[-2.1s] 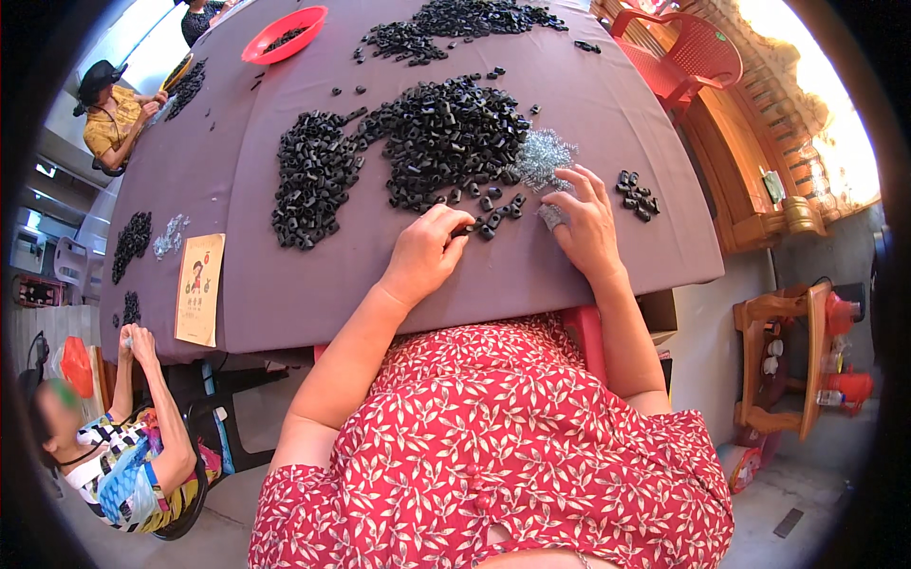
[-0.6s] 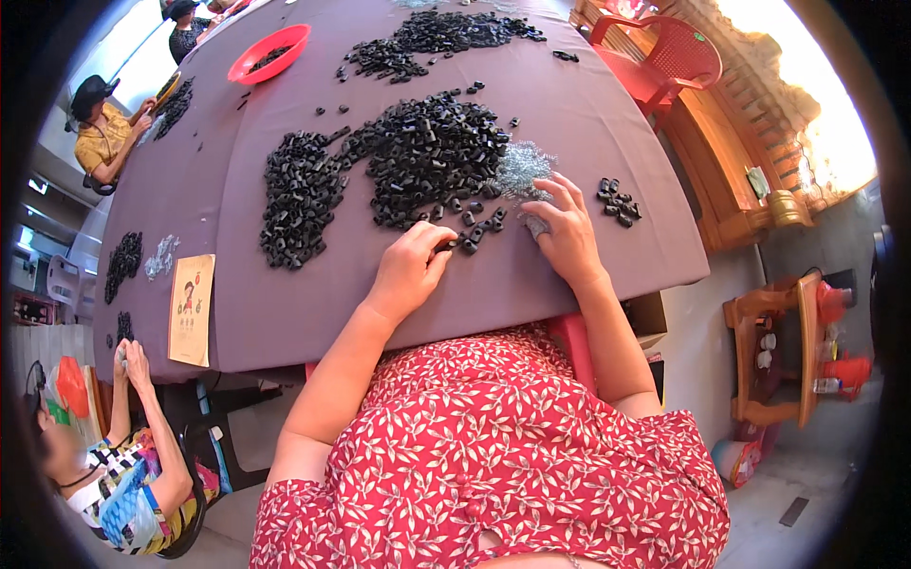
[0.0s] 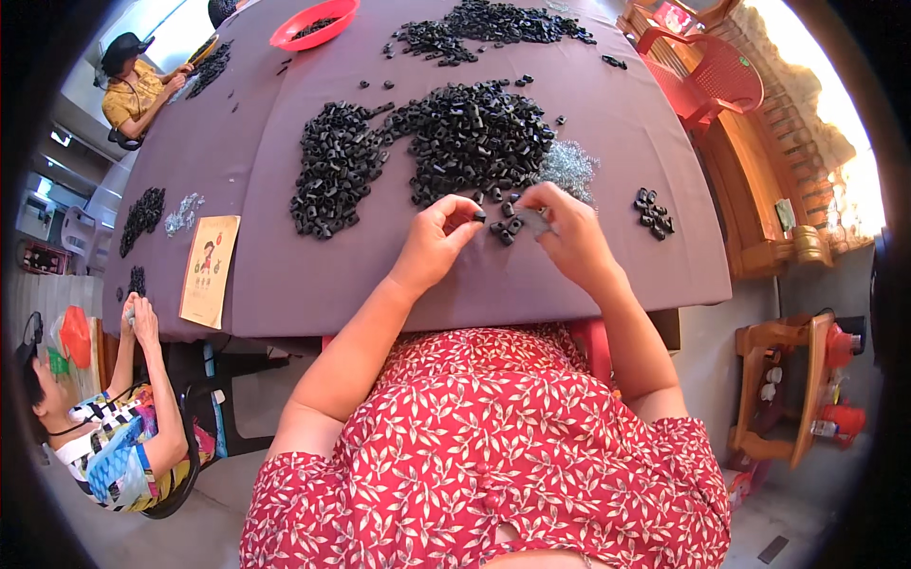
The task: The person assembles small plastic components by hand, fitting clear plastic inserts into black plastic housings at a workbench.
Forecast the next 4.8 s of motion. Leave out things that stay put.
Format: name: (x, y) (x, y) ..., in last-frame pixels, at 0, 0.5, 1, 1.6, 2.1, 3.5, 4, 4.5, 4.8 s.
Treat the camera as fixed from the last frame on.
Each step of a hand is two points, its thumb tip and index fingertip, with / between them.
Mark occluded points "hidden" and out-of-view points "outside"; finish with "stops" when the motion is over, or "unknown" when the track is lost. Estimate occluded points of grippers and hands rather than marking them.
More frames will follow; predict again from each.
black plastic housing: (480, 218) (458, 197) (465, 203) (468, 209) (443, 184) (422, 177) stops
left hand: (477, 228)/(479, 215) (451, 197)/(455, 187) (454, 198)/(459, 193) (468, 211)/(471, 204) (445, 193)/(447, 186) (421, 183)/(423, 178) (422, 185)/(424, 179) unknown
right hand: (542, 224)/(534, 201) (498, 209)/(488, 190) (496, 217)/(483, 199) (491, 217)/(473, 199) (498, 205)/(481, 181) (477, 217)/(463, 198) (522, 183)/(514, 163) (538, 192)/(533, 180) (532, 207)/(516, 195)

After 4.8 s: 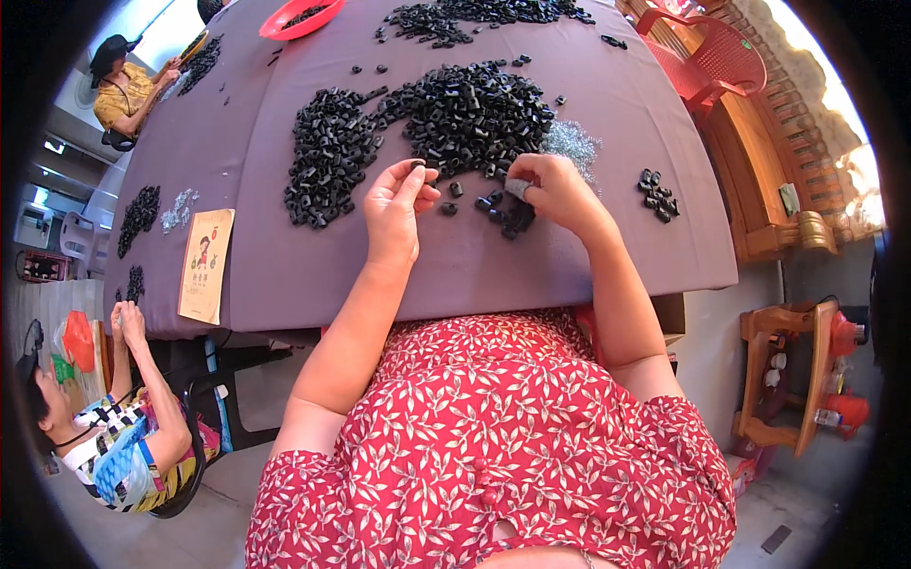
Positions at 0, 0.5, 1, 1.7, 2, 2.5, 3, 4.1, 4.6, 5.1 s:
black plastic housing: (419, 164) (422, 163) (426, 164) (383, 148) (392, 154) (394, 155) (397, 156) (370, 154) (421, 161) (452, 176)
left hand: (417, 169)/(420, 164) (420, 170)/(423, 165) (424, 170)/(425, 164) (385, 157)/(386, 149) (392, 162)/(395, 154) unknown
right hand: (531, 189)/(514, 176) (547, 195)/(527, 185) (515, 178)/(503, 161) (430, 327)/(408, 317) (486, 220)/(459, 196) (525, 222)/(486, 178) (477, 213)/(456, 181) (436, 185)/(435, 185) (462, 175)/(451, 163) (464, 170)/(451, 169)

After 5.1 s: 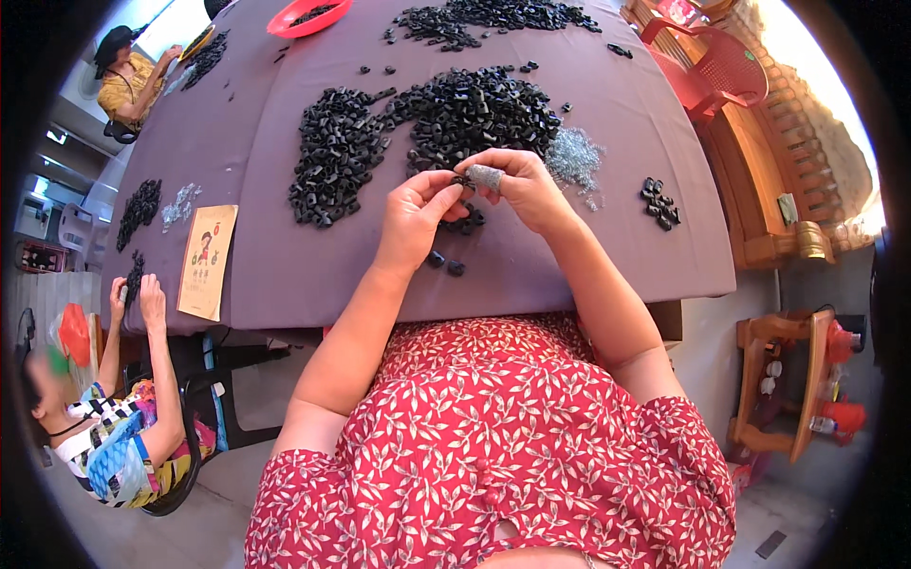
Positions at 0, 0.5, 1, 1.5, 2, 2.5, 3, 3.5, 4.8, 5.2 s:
black plastic housing: (460, 179) (457, 180) (450, 175) hidden hidden hidden hidden hidden (537, 125) (601, 159)
left hand: (455, 188)/(460, 179) (459, 188)/(463, 179) (446, 184)/(453, 179) (452, 186)/(462, 178) (444, 178)/(453, 171) (455, 174)/(474, 182) (453, 175)/(472, 179) (453, 177)/(471, 184) (326, 156)/(347, 147) (490, 277)/(494, 237)
right hand: (472, 173)/(459, 172) (468, 179)/(455, 170) (468, 189)/(452, 166) (453, 203)/(446, 163) (456, 198)/(449, 164) (460, 201)/(455, 168) (463, 198)/(454, 167) (462, 202)/(449, 174) (522, 134)/(523, 116) (589, 169)/(591, 145)

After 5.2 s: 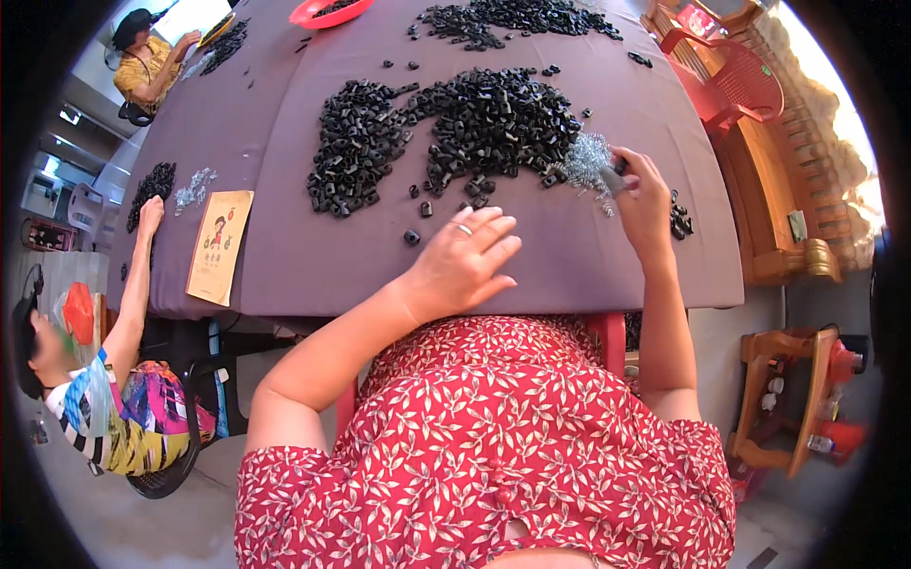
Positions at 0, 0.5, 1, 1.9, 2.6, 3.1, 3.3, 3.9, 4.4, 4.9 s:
left hand: (506, 276)/(512, 236) (500, 233)/(500, 206) (432, 237)/(436, 213) (439, 181)/(440, 160) (475, 189)/(471, 177) (476, 190)/(474, 176) (476, 189)/(474, 175) (478, 191)/(475, 176) (471, 173)/(469, 165) (469, 248)/(463, 233)
right hand: (607, 174)/(611, 151) (661, 199)/(674, 173) (534, 206)/(515, 168) (534, 198)/(512, 168) (578, 171)/(569, 152) (588, 169)/(582, 153) (562, 188)/(559, 173) (567, 183)/(560, 165) (552, 195)/(543, 179) (554, 197)/(548, 180)

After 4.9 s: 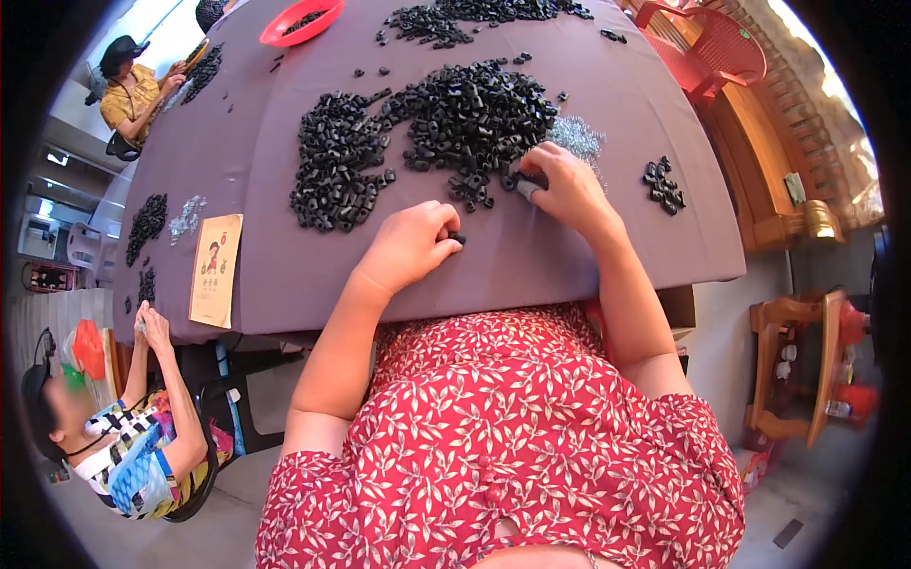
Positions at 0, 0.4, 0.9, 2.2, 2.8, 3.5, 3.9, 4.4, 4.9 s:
black plastic housing: (457, 238) (471, 228) (482, 203) (467, 191) (479, 206) (475, 195) (476, 196) (481, 203) (465, 192)
left hand: (455, 247)/(447, 233) (471, 236)/(460, 221) (483, 212)/(484, 202) (458, 195)/(463, 187) (479, 211)/(484, 204) (467, 195)/(476, 191) (468, 196)/(477, 192) (481, 209)/(489, 209) (469, 199)/(478, 201)
right hand: (537, 186)/(528, 169) (538, 187)/(528, 170) (543, 183)/(536, 168) (492, 199)/(483, 187) (499, 202)/(488, 190) (496, 200)/(486, 189) (493, 202)/(484, 189) (499, 205)/(488, 193) (486, 204)/(465, 188)

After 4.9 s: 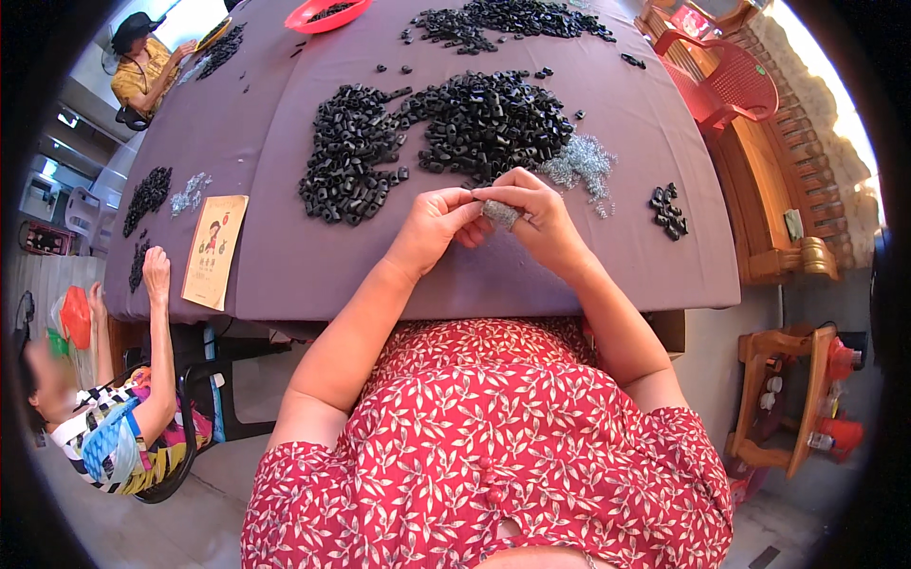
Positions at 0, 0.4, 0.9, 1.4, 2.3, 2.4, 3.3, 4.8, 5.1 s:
black plastic housing: (477, 198) (462, 183) (456, 179) (456, 179) (484, 197) (487, 205) (493, 212) stops
left hand: (480, 205)/(488, 208) (462, 188)/(472, 185) (455, 184)/(464, 182) (455, 185)/(464, 183) (478, 204)/(485, 196) (483, 210)/(489, 202) (491, 222)/(499, 217) stops
right hand: (497, 211)/(478, 193) (551, 178)/(542, 158) (509, 218)/(493, 200) (520, 209)/(513, 194) (510, 198)/(502, 193) (508, 198)/(499, 193) (503, 205)/(493, 203) stops

